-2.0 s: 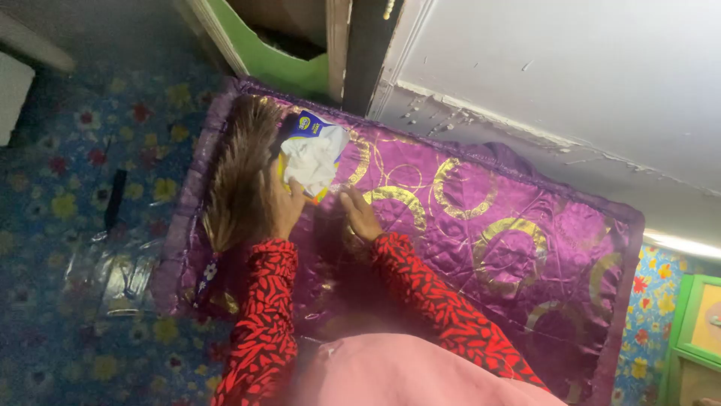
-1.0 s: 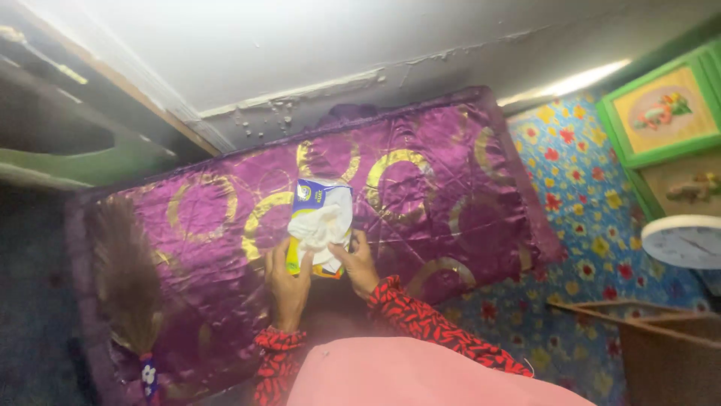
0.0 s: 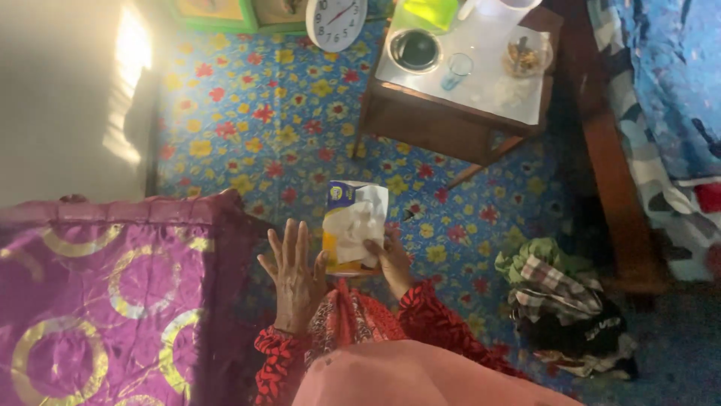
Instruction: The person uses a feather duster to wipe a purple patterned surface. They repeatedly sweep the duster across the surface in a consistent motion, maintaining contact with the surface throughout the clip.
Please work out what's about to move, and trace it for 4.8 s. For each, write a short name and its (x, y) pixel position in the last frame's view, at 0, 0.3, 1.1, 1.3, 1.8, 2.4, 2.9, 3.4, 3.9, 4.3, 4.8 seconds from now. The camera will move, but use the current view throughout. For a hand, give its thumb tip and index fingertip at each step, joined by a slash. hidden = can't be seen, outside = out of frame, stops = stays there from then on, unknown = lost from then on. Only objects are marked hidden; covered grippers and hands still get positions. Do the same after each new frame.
yellow and blue tissue pack: (354, 228) (418, 190) (491, 110) (495, 86) (489, 63) (488, 70) (488, 70) hidden hidden hidden hidden
left hand: (326, 255)/(303, 225) (347, 206)/(328, 174) (379, 113)/(362, 95) (399, 106)/(382, 92) (404, 101)/(384, 87) (367, 129)/(332, 114) (300, 286)/(254, 296) outside outside outside outside
right hand: (363, 238)/(373, 228) (427, 199)/(435, 197) (502, 108)/(504, 108) (506, 83)/(504, 91) (497, 58)/(501, 58) (463, 103)/(481, 92) (318, 250)/(297, 214) (269, 373)/(232, 350) outside outside outside

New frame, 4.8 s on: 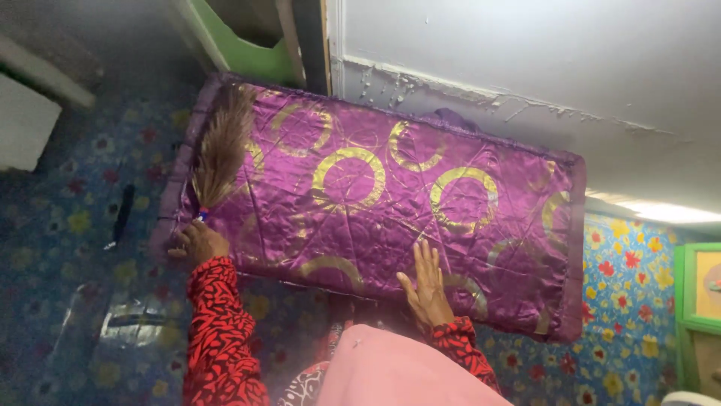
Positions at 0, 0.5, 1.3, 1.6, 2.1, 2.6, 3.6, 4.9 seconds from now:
brown feather duster: (223, 152) (238, 153) (438, 202) (493, 273) (528, 277) (518, 280) (350, 201) (230, 140)
left hand: (196, 221)/(192, 213) (243, 220)/(230, 217) (402, 259)/(393, 255) (444, 294)/(440, 281) (486, 298)/(484, 280) (477, 316)/(467, 305) (338, 262)/(327, 260) (251, 191)/(246, 198)
right hand: (399, 276)/(415, 244) (375, 277)/(391, 245) (520, 298)/(557, 272) (548, 307)/(584, 282) (576, 327)/(608, 303) (549, 328)/(576, 301) (465, 272)/(485, 233) (411, 230)/(432, 193)

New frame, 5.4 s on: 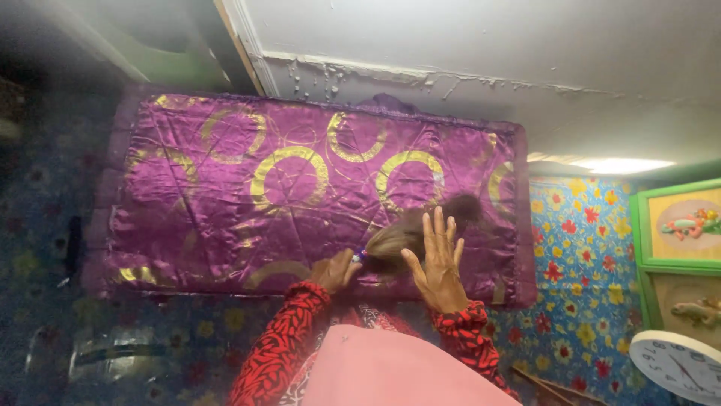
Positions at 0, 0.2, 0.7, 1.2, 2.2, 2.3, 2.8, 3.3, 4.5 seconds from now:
brown feather duster: (412, 235) (304, 159) (505, 227) (489, 310) (180, 276) (124, 317) (215, 199) (309, 187) (257, 189)
left hand: (361, 265)/(352, 259) (322, 223)/(313, 227) (457, 254)/(448, 246) (442, 326)/(430, 313) (224, 320)/(222, 331) (187, 327)/(190, 334) (227, 265)/(220, 269) (272, 241)/(259, 235) (282, 252)/(268, 253)
right hand: (404, 252)/(425, 215) (442, 273)/(465, 238) (505, 301)/(531, 271) (515, 308)/(539, 276) (423, 298)/(435, 256) (414, 293)/(425, 251) (350, 267)/(360, 224) (321, 248)/(334, 207) (384, 282)/(395, 240)

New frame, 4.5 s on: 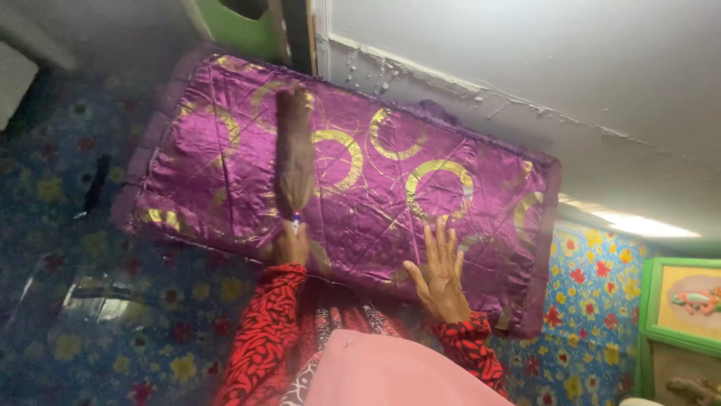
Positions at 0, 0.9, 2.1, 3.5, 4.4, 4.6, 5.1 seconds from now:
brown feather duster: (295, 156) (562, 285) (340, 231) (240, 112) (223, 196) (133, 236) (351, 198)
left hand: (304, 221)/(290, 220) (498, 300)/(501, 281) (351, 302)/(341, 304) (262, 182)/(252, 182) (228, 259)/(221, 267) (189, 270)/(189, 281) (315, 261)/(305, 254)
right hand: (405, 264)/(425, 226) (532, 338)/(563, 314) (475, 314)/(496, 277) (385, 242)/(407, 207) (369, 236)/(388, 198) (375, 249)/(390, 209) (417, 281)/(434, 242)

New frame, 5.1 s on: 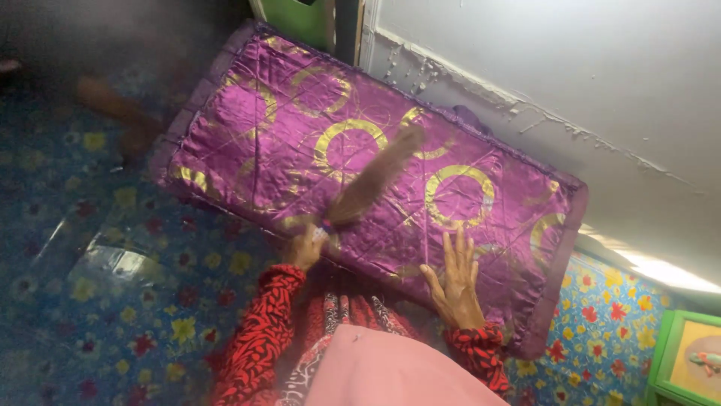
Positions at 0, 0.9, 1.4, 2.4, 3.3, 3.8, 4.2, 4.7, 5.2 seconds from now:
brown feather duster: (370, 184) (482, 192) (422, 191) (282, 187) (318, 143) (332, 121) (255, 106) (178, 179) (378, 183)
left hand: (324, 238)/(316, 230) (446, 246)/(438, 238) (397, 258)/(388, 259) (295, 257)/(290, 259) (286, 199)/(278, 199) (293, 166)/(282, 162) (261, 177)/(254, 183) (228, 233)/(225, 241) (342, 243)/(333, 237)
right hand: (421, 268)/(444, 232) (506, 345)/(537, 322) (513, 353)/(545, 327) (425, 296)/(445, 258) (371, 231)/(389, 193) (370, 209)/(390, 175) (369, 214)/(385, 179) (380, 245)/(393, 206) (422, 282)/(443, 245)

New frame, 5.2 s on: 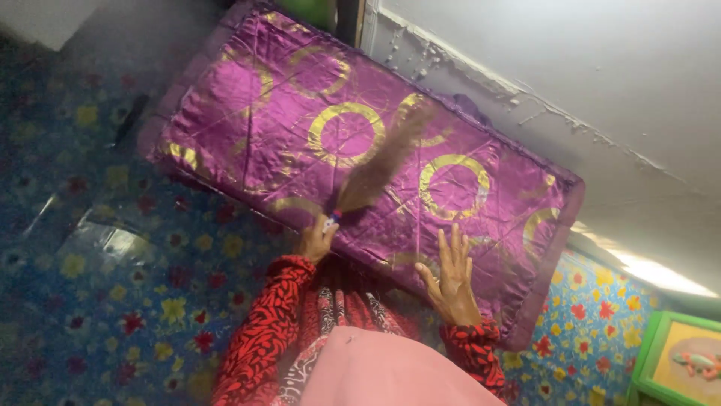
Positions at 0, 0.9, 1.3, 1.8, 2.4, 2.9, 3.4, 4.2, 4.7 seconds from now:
brown feather duster: (376, 167) (519, 271) (527, 191) (425, 179) (343, 188) (366, 202) (356, 132) (276, 121) (332, 187)
left hand: (337, 226)/(329, 220) (454, 280)/(456, 266) (484, 241)/(476, 230) (392, 245)/(384, 239) (326, 249)/(317, 252) (316, 254)/(307, 247) (323, 196)/(310, 187) (253, 185)/(246, 185) (293, 244)/(283, 239)
right hand: (416, 267)/(438, 230) (503, 337)/(539, 317) (510, 346)/(547, 329) (500, 331)/(535, 309) (446, 293)/(470, 257) (405, 246)/(424, 208) (385, 214)/(406, 178) (354, 186)/(370, 148) (366, 215)/(380, 173)

